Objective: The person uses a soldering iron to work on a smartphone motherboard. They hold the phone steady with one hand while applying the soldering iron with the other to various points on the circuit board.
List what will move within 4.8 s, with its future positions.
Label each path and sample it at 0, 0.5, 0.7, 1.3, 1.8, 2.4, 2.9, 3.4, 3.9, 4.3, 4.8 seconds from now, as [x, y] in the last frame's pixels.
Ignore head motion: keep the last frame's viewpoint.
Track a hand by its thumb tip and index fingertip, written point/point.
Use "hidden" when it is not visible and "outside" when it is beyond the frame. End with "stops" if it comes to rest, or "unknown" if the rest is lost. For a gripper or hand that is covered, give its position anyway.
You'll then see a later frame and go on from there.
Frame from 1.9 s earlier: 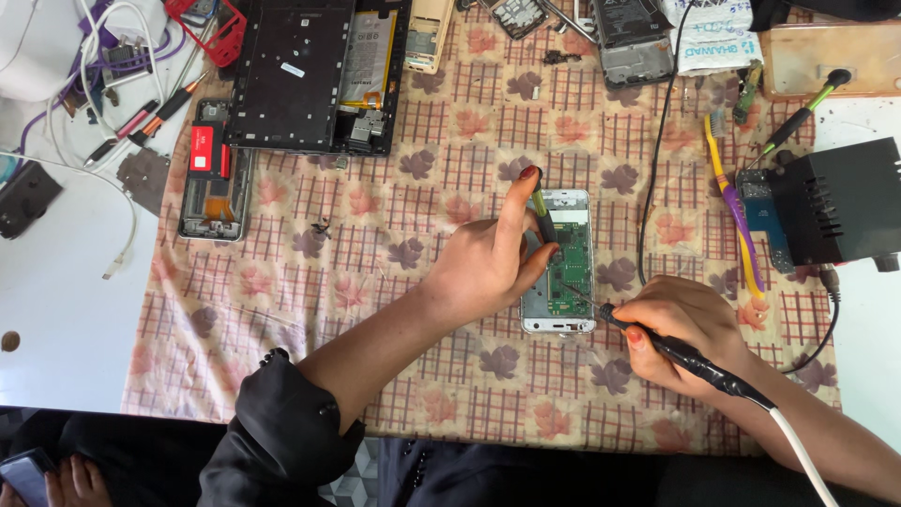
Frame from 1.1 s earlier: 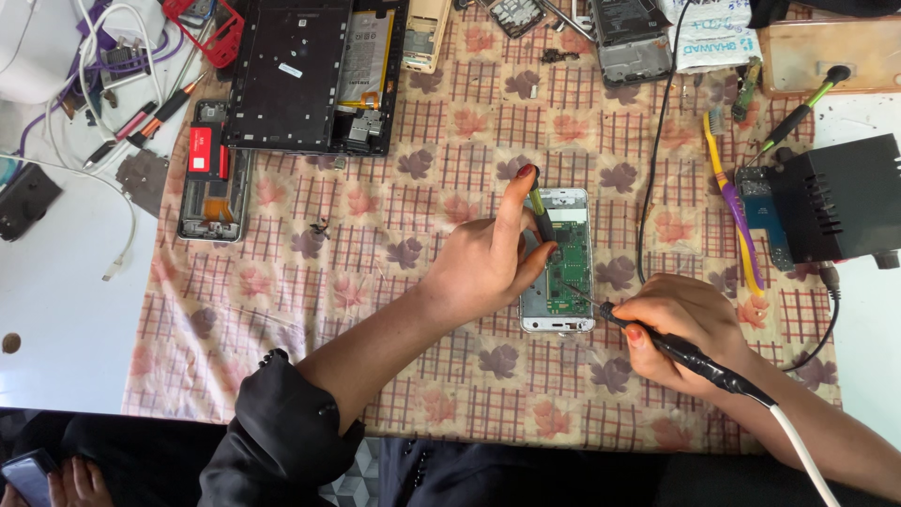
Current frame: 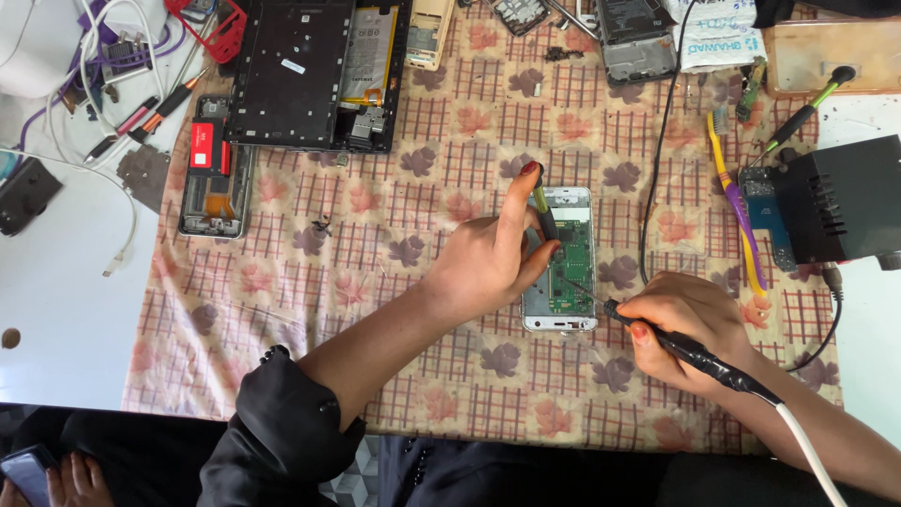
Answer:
black taped soldering iron: [683, 348] [684, 351] [683, 351] [681, 354] [681, 357] [663, 374] [677, 359] [681, 359] [688, 347] [667, 373] [683, 356]
right hand: [624, 322]/[628, 308] [625, 325]/[627, 310] [627, 323]/[629, 311] [626, 327]/[627, 315] [624, 328]/[628, 316] [615, 341]/[619, 326] [617, 330]/[623, 320] [619, 332]/[618, 320] [628, 321]/[631, 304] [618, 339]/[625, 325] [627, 325]/[631, 310]

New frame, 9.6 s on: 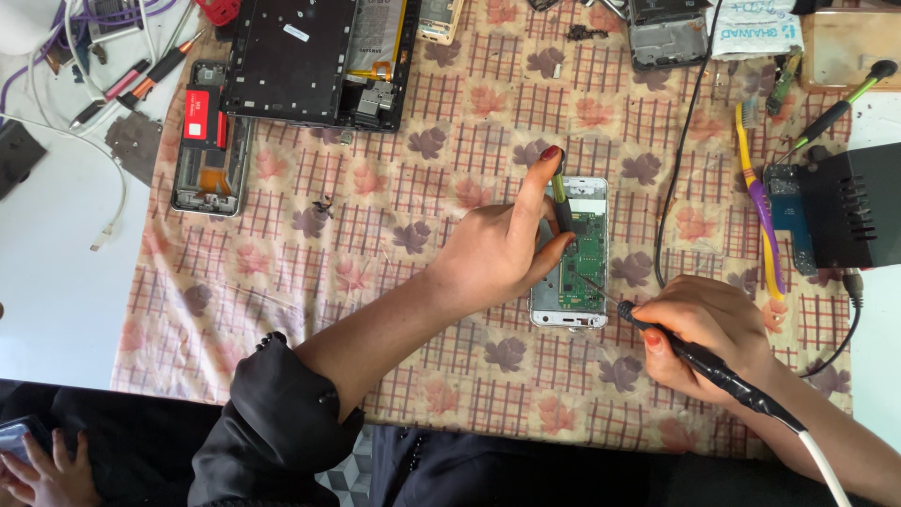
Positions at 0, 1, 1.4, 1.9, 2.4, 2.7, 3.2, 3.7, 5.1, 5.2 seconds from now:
green and black screwdriver: [560, 197] [560, 198] [560, 197] [561, 202] [563, 201] [561, 203] [563, 204] [559, 204] [560, 219] [559, 218]
left hand: [563, 240]/[543, 153] [562, 240]/[542, 152] [561, 240]/[541, 152] [563, 240]/[547, 158] [564, 240]/[548, 159] [564, 242]/[547, 160] [562, 245]/[548, 162] [561, 244]/[541, 162] [559, 252]/[547, 184] [560, 252]/[545, 183]

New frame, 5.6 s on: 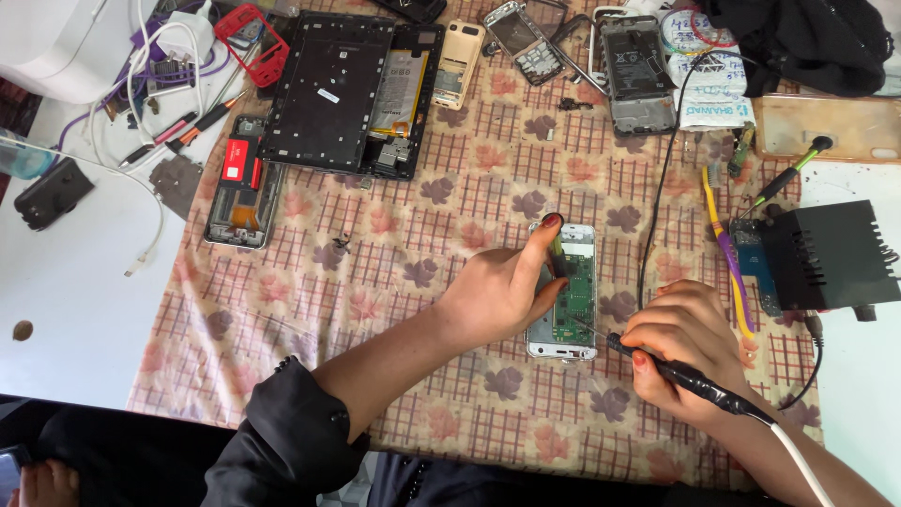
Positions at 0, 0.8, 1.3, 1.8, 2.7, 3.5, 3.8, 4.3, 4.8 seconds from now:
black taped soldering iron: [681, 373] [693, 358] [681, 372] [694, 350] [699, 348] [692, 356] [690, 361] [706, 347] [700, 346]
right hand: [628, 349]/[632, 337] [641, 333]/[642, 326] [630, 343]/[633, 336] [639, 325]/[643, 321] [643, 324]/[644, 318] [637, 328]/[639, 324] [637, 331]/[642, 326] [650, 321]/[653, 315] [648, 320]/[647, 314]

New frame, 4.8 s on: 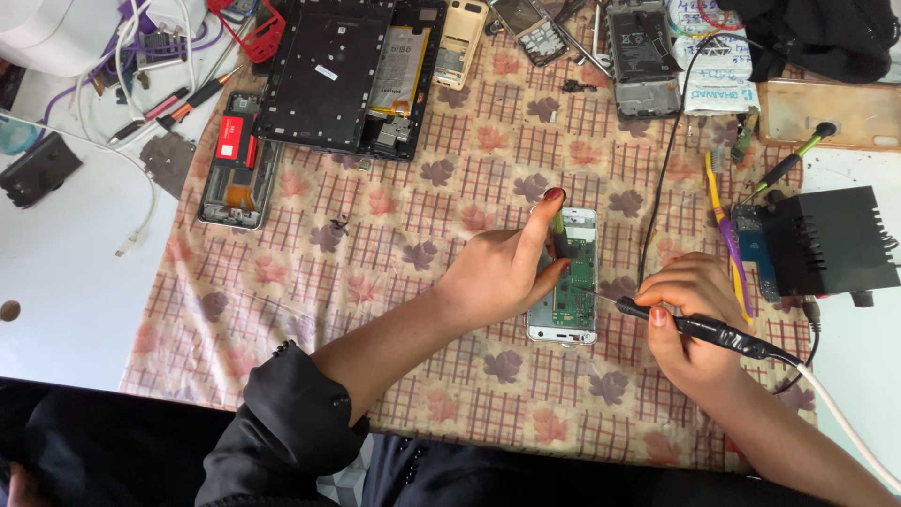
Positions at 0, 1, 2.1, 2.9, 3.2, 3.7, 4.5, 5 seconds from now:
black taped soldering iron: [700, 327] [692, 337] [705, 323] [688, 331] [668, 363] [674, 350] [678, 357] [672, 363]
right hand: [648, 301]/[647, 296] [642, 309]/[642, 305] [651, 298]/[649, 295] [636, 305]/[636, 300] [622, 333]/[624, 320] [627, 323]/[631, 314] [626, 329]/[629, 318] [622, 335]/[625, 321]

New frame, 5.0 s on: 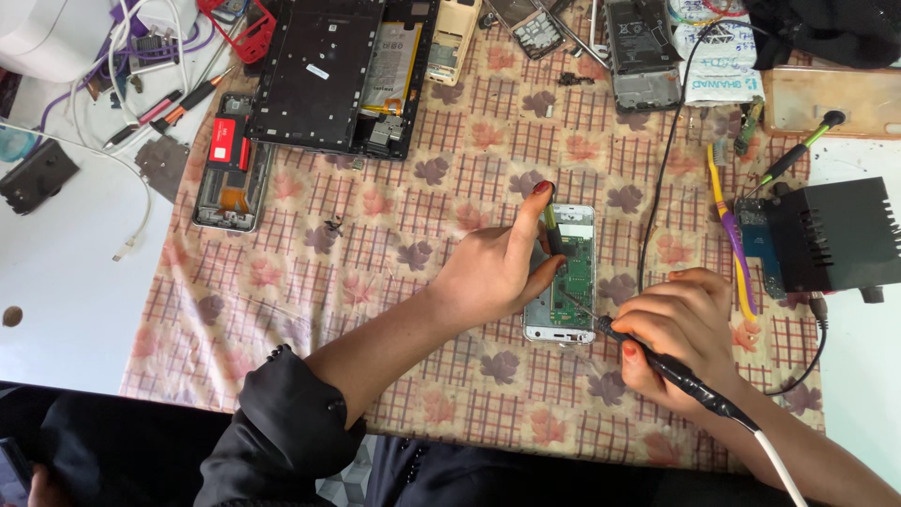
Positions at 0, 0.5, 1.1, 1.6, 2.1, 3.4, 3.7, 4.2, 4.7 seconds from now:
black taped soldering iron: [670, 368] [666, 367] [666, 369] [662, 370] [671, 358] [674, 351] [687, 336] [687, 353] [680, 357]
right hand: [618, 339]/[622, 324] [616, 337]/[622, 323] [615, 338]/[620, 325] [612, 340]/[617, 328] [619, 329]/[623, 320] [626, 323]/[628, 318] [631, 313]/[635, 308] [636, 323]/[635, 319] [628, 331]/[631, 322]

